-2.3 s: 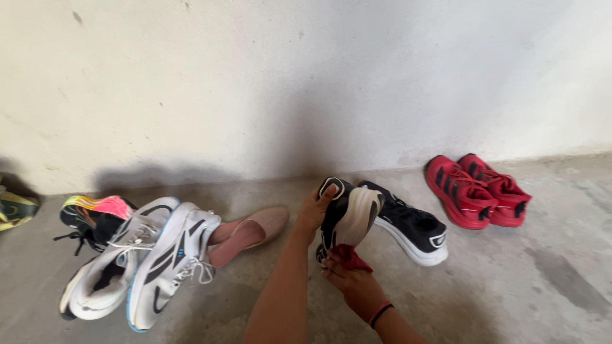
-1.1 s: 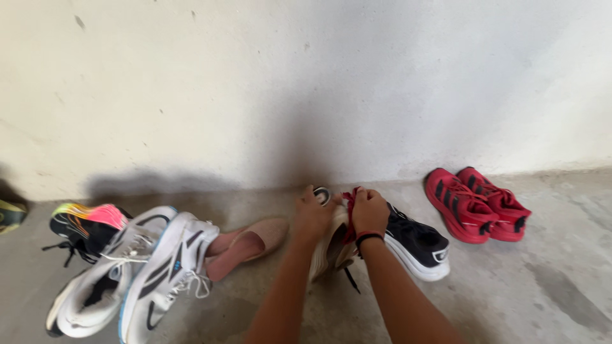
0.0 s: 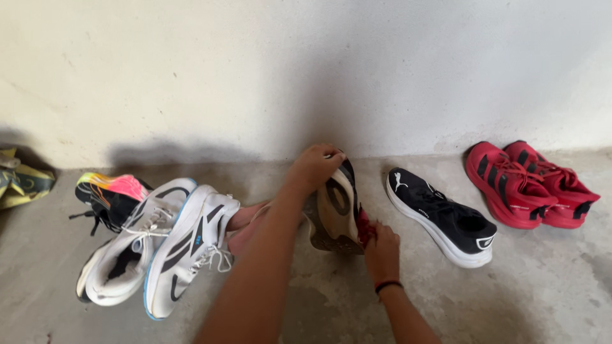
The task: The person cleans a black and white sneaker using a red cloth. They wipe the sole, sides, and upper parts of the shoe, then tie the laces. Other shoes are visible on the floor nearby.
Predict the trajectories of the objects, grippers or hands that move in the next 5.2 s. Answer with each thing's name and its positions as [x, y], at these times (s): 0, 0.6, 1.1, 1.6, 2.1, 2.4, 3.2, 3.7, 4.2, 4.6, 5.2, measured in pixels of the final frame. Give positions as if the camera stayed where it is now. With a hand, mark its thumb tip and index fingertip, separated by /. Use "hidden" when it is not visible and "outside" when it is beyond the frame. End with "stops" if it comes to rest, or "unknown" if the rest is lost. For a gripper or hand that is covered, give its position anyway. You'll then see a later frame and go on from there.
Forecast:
black and white sneaker: [335, 208] [321, 207] [326, 211] [351, 246] [352, 241] [348, 235] [352, 246] [347, 242] [357, 247] stops
red cloth: [365, 227] [338, 184] [377, 247] [389, 249] [370, 237] [367, 196] [368, 253] [361, 205] [370, 248] [472, 146] [505, 111]
left hand: [342, 155]/[339, 156] [338, 162]/[334, 148] [325, 195]/[295, 165] [370, 262]/[330, 223] [361, 246]/[335, 219] [358, 245]/[339, 219] [361, 243]/[326, 211] [347, 245]/[326, 217] [372, 265]/[345, 221] [373, 282]/[339, 238] [365, 279]/[336, 238]
right hand: [376, 234]/[371, 226] [353, 173]/[348, 184] [391, 232]/[392, 243] [399, 242]/[406, 237] [373, 233]/[375, 228] [368, 186]/[369, 183] [372, 255]/[373, 251] [359, 222]/[352, 211] [377, 262]/[371, 253] [487, 172]/[497, 147] [484, 172]/[494, 139]

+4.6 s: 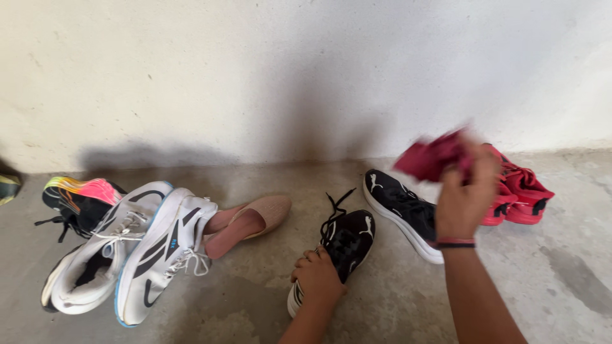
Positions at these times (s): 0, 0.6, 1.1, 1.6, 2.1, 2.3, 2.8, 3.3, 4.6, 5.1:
black and white sneaker: [337, 258] [333, 258] [336, 259] [330, 255] [329, 266] [334, 260] [333, 262] [330, 260] [332, 266] [334, 270]
red cloth: [435, 158] [461, 127] [405, 171] [344, 207] [353, 228] [427, 124] [385, 143] [359, 211] [343, 239] [334, 240]
left hand: [349, 290]/[316, 247] [341, 287]/[313, 247] [346, 287]/[318, 248] [341, 282]/[316, 246] [337, 277]/[317, 246] [338, 279]/[318, 248] [341, 285]/[321, 252] [335, 280]/[319, 253] [338, 283]/[321, 252] [342, 289]/[323, 259]
right hand: [449, 182]/[457, 159] [445, 183]/[452, 152] [409, 184]/[414, 167] [361, 212]/[358, 189] [364, 226]/[354, 221] [421, 158]/[432, 130] [396, 157]/[393, 135] [384, 204]/[377, 192] [348, 229]/[334, 218] [342, 230]/[336, 224]

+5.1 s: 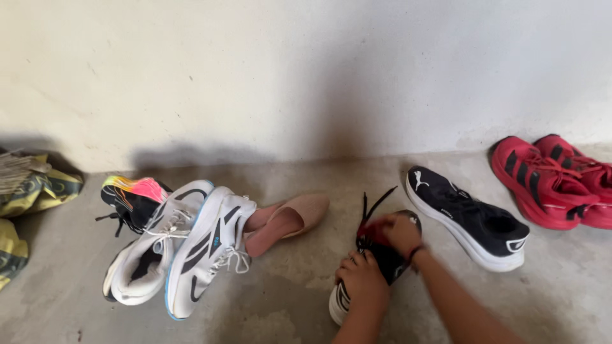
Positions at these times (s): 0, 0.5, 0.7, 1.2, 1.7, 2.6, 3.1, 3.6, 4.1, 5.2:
black and white sneaker: [379, 263] [373, 247] [375, 247] [378, 245] [379, 243] [372, 248] [372, 248] [372, 248] [372, 248] [373, 238]
red cloth: [376, 231] [394, 217] [397, 215] [503, 129] [474, 161] [398, 211] [374, 224] [365, 234] [374, 221] [456, 166]
left hand: [386, 282]/[364, 250] [367, 276]/[364, 226] [372, 278]/[363, 227] [371, 275]/[363, 226] [375, 274]/[364, 225] [388, 206]/[384, 189] [357, 215]/[363, 195] [354, 227]/[361, 211] [356, 213]/[361, 197] [373, 265]/[358, 220]
right hand: [385, 221]/[377, 214] [388, 228]/[393, 208] [407, 226]/[402, 206] [522, 151]/[521, 137] [479, 175]/[477, 160] [415, 209]/[416, 175] [465, 169]/[472, 146] [459, 193]/[457, 174] [451, 201]/[452, 183] [475, 164]/[469, 157]

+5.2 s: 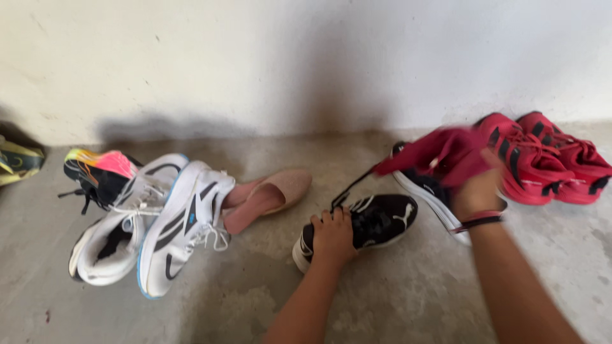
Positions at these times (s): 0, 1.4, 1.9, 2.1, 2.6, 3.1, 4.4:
red cloth: [445, 155] [387, 249] [425, 253] [444, 247] [447, 243] [435, 263] [433, 250]
left hand: [357, 254]/[344, 209] [374, 237]/[393, 232] [381, 227]/[391, 228] [375, 227]/[376, 226] [455, 262]/[438, 222] [411, 250]/[425, 236] [402, 230]/[391, 222]
right hand: [463, 154]/[458, 146] [428, 280]/[409, 248] [453, 244]/[448, 227] [487, 232]/[482, 235] [497, 227]/[443, 233] [453, 252]/[446, 235] [452, 241]/[447, 233]

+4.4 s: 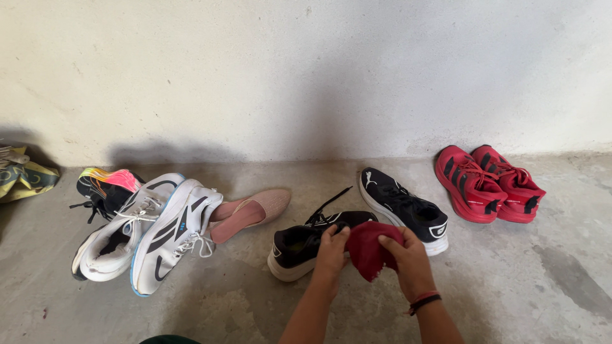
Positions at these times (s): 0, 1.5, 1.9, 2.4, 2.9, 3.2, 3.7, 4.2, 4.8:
red cloth: [371, 247] [377, 233] [367, 235] [360, 245] [399, 155] [352, 230] [348, 218] [378, 163] [350, 209]
left hand: [345, 229]/[341, 226] [347, 240]/[350, 227] [361, 229]/[361, 225] [359, 238]/[355, 239] [326, 263]/[318, 227] [322, 263]/[316, 227] [320, 260]/[316, 226] stops
right hand: [383, 237]/[382, 233] [393, 247]/[388, 226] [378, 245]/[374, 230] [363, 253]/[367, 221] [414, 179]/[406, 160] [363, 233]/[355, 227] [356, 217]/[352, 207] [381, 206]/[368, 189] [369, 201]/[362, 194]

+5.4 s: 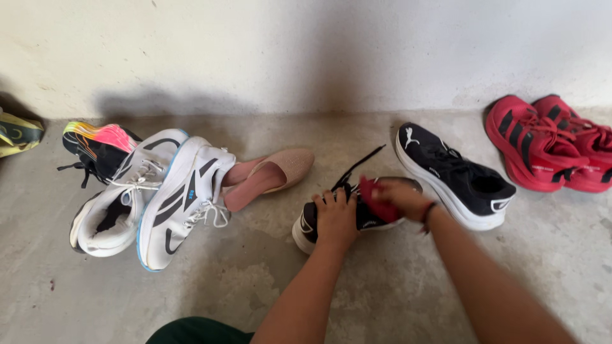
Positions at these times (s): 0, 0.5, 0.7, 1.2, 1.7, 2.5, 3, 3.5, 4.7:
black and white sneaker: [358, 210] [357, 211] [359, 214] [357, 214] [357, 212] [360, 216] [356, 216] [375, 224] [359, 215]
red cloth: [377, 199] [393, 177] [439, 129] [396, 186] [408, 178] [391, 193] [397, 225] [454, 233] hidden
left hand: [357, 231]/[350, 192] [355, 228]/[351, 193] [359, 239]/[353, 199] [358, 234]/[353, 197] [357, 234]/[352, 195] [358, 237]/[353, 197] [359, 235]/[344, 200] [365, 238]/[349, 214] [353, 224]/[343, 229]
right hand: [376, 191]/[375, 186] [398, 183]/[389, 179] [444, 134]/[440, 127] [396, 197]/[386, 190] [417, 184]/[403, 172] [402, 203]/[392, 188] [410, 228]/[392, 211] [463, 228]/[467, 203] [367, 146]/[366, 144]

